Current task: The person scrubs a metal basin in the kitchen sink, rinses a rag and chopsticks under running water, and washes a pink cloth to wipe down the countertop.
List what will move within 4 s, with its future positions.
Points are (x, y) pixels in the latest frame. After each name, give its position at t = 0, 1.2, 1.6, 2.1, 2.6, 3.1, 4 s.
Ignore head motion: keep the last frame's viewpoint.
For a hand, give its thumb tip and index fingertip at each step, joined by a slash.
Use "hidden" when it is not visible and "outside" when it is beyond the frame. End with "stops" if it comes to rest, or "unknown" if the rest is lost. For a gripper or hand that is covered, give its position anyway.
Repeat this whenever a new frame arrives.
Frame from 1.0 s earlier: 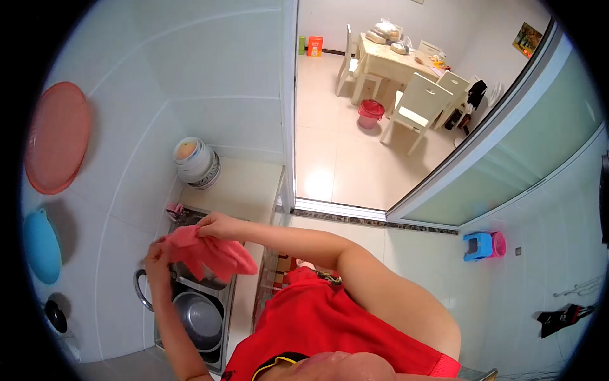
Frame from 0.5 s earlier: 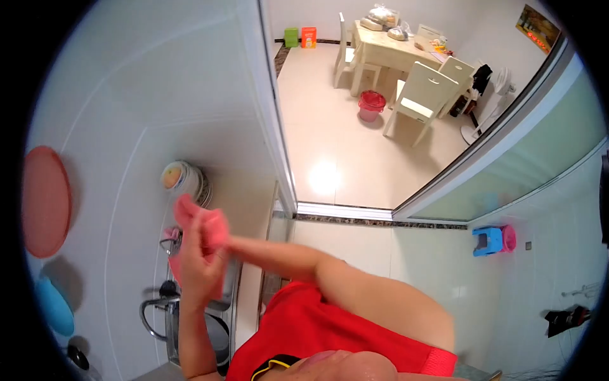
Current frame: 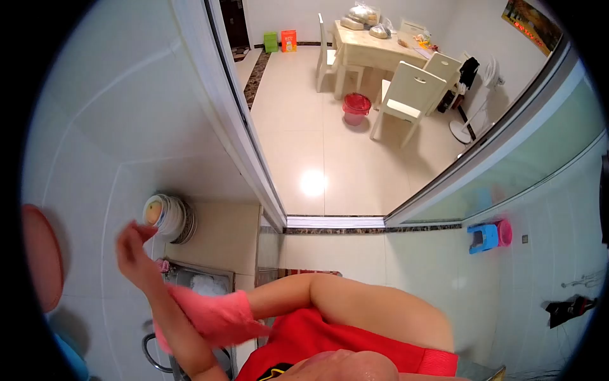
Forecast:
pink cloth: (211, 317) outside (138, 304) (175, 282) (183, 245) hidden hidden
left hand: (128, 234)/(129, 220) (161, 366)/(159, 360) (141, 278)/(143, 282) (154, 281)/(147, 278) (283, 216)/(282, 212) (281, 95)/(270, 91) (214, 75)/(196, 61)
right hand: (172, 335)/(152, 309) (207, 352)/(202, 352) (246, 302)/(243, 297) (338, 237)/(338, 233) (347, 194)/(346, 195) (345, 119)/(344, 119) (327, 72)/(326, 75)

